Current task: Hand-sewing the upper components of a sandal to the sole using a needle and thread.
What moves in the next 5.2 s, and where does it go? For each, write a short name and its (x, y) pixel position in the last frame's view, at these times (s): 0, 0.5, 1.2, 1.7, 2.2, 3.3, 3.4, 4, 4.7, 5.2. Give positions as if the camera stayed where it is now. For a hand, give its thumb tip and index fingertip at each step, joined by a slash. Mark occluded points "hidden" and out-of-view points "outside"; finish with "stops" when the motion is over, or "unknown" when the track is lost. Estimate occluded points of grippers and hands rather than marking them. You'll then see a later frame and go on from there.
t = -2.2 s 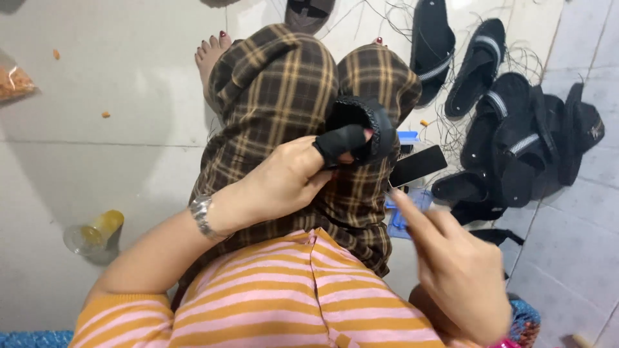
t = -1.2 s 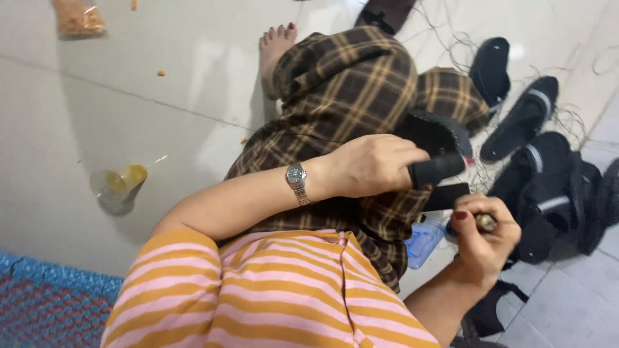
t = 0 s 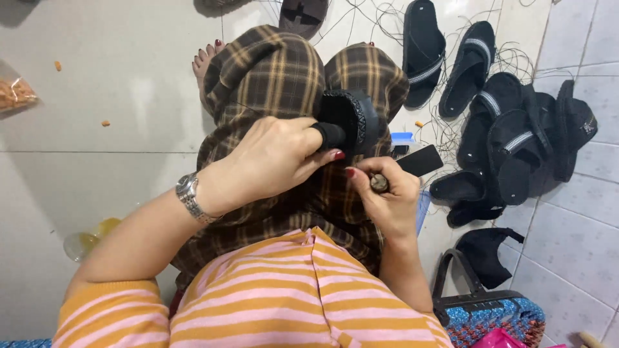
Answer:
wooden-handled sewing awl: (377, 182) (385, 174) (393, 177) (398, 173) (384, 164) (369, 173) (391, 187) (392, 200) (410, 202) (365, 216)
black sandal with stitched edge: (350, 122) (351, 121) (347, 126) (360, 116) (362, 115) (347, 127) stops
black sewing thread: hidden hidden (298, 141) hidden hidden (344, 159) (327, 157) (228, 147) (309, 169) (320, 162)
left hand: (335, 152)/(306, 155) (339, 131)/(310, 149) (197, 93)/(146, 84) (336, 145)/(339, 116) (334, 148)/(340, 112) (325, 171)/(337, 157) (328, 173)/(341, 157) (330, 156)/(338, 117) (307, 181)/(315, 148) (291, 181)/(309, 127)
right hand: (352, 169)/(357, 166) (358, 160)/(360, 165) (387, 186)/(368, 154) (391, 186)/(376, 139) (379, 175)/(368, 143) (375, 182)/(361, 161) (401, 206)/(373, 177) (362, 202)/(364, 201) (383, 193)/(369, 183) (355, 193)/(349, 180)

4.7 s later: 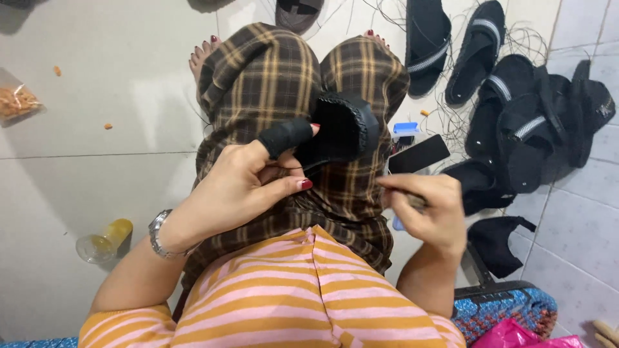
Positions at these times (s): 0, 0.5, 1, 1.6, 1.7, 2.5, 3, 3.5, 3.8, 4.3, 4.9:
wooden-handled sewing awl: (414, 200) (367, 217) (581, 178) (387, 174) (384, 180) (377, 182) (395, 178) (392, 183) (381, 171) (368, 163) (367, 165)
black sewing thread: (308, 170) (318, 163) (315, 133) hidden hidden hidden (199, 120) (271, 139) (333, 156) (329, 152) (339, 154)
left hand: (305, 185)/(312, 150) (288, 185)/(305, 128) (280, 194)/(280, 182) (310, 182)/(299, 185) (319, 165)/(294, 174) (325, 141)/(292, 163) (110, 109)/(83, 108) (331, 153)/(342, 103) (341, 147)/(344, 108) (352, 143)/(342, 100) (323, 165)/(330, 147)
right hand: (386, 192)/(371, 181) (357, 193)/(350, 180) (586, 144)/outside (355, 164)/(365, 137) (350, 171)/(355, 165) (348, 173)/(346, 173) (388, 196)/(371, 165) (386, 198)/(366, 152) (377, 193)/(365, 153) (371, 186)/(360, 152) (366, 177)/(364, 159)

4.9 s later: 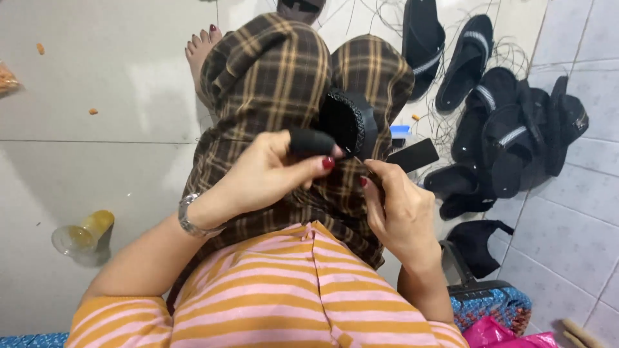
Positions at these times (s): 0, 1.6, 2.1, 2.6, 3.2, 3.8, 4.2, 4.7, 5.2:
wooden-handled sewing awl: (369, 169) (384, 208) (379, 194) (375, 181) (375, 266) (361, 250) (396, 174) (395, 184) (377, 173)
black sewing thread: (342, 158) (329, 174) (258, 119) hidden hidden hidden (217, 111) hidden hidden
left hand: (327, 168)/(334, 150) (319, 196)/(321, 178) (108, 80)/(91, 76) (336, 147)/(308, 159) (273, 142)/(267, 135) (327, 195)/(334, 167) (81, 61)/(75, 37) (341, 156)/(349, 98) (337, 152)/(353, 104)
right hand: (368, 181)/(367, 163) (356, 199)/(348, 184) unknown

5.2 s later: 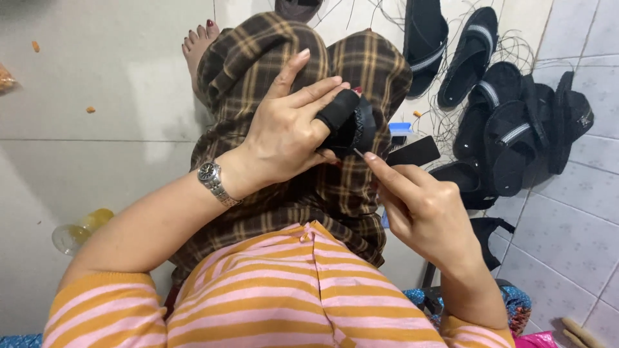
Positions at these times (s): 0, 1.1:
wooden-handled sewing awl: (375, 167) (357, 178)
black sandal with stitched edge: (352, 124) (333, 130)
left hand: (334, 146)/(349, 96) (315, 181)/(324, 164)
right hand: (386, 189)/(369, 157) (358, 187)/(353, 172)

